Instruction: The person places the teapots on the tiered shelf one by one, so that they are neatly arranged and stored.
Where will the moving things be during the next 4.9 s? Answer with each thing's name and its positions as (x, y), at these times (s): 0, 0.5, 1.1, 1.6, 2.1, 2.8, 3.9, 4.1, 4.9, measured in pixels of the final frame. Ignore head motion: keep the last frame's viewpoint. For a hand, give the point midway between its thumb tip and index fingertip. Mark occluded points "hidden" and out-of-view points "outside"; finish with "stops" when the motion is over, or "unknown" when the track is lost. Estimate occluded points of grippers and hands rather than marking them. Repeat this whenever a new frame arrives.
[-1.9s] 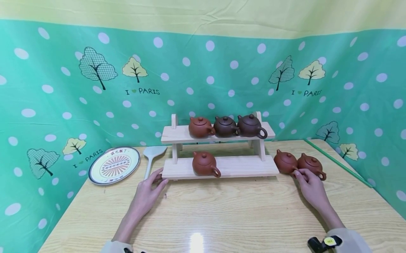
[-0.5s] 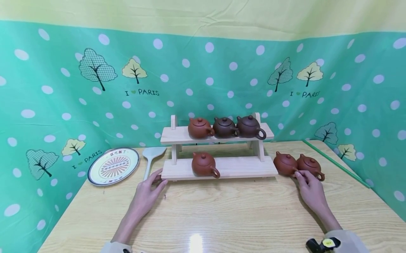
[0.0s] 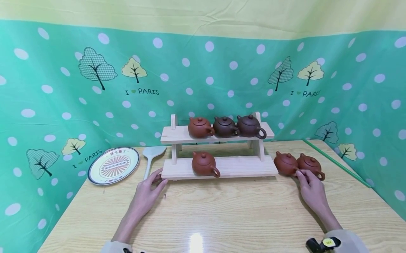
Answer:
round reddish-brown clay teapot: (285, 164) (286, 162) (284, 159) (275, 159) (267, 161) (256, 163) (241, 164) (239, 164) (235, 164)
right hand: (298, 173) (298, 172) (297, 170) (288, 171) (280, 172) (269, 175) (252, 176) (250, 176) (246, 175)

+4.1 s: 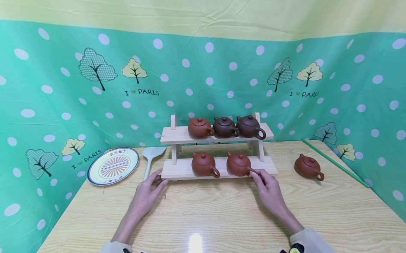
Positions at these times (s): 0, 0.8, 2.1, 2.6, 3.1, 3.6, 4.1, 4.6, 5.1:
round reddish-brown clay teapot: (239, 164) (235, 165) (230, 163) stops
right hand: (250, 176) (245, 176) (239, 173) (240, 172) (253, 170) (279, 171) (302, 171) (315, 173) (321, 174)

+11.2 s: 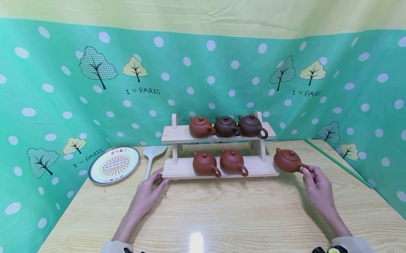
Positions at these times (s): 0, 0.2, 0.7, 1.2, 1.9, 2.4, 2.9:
flat-lidded reddish-brown clay teapot: (287, 161) (284, 161) (277, 161) (269, 162) (260, 162) (259, 162) hidden
right hand: (303, 170) (300, 170) (292, 171) (283, 171) (274, 170) (272, 170) unknown

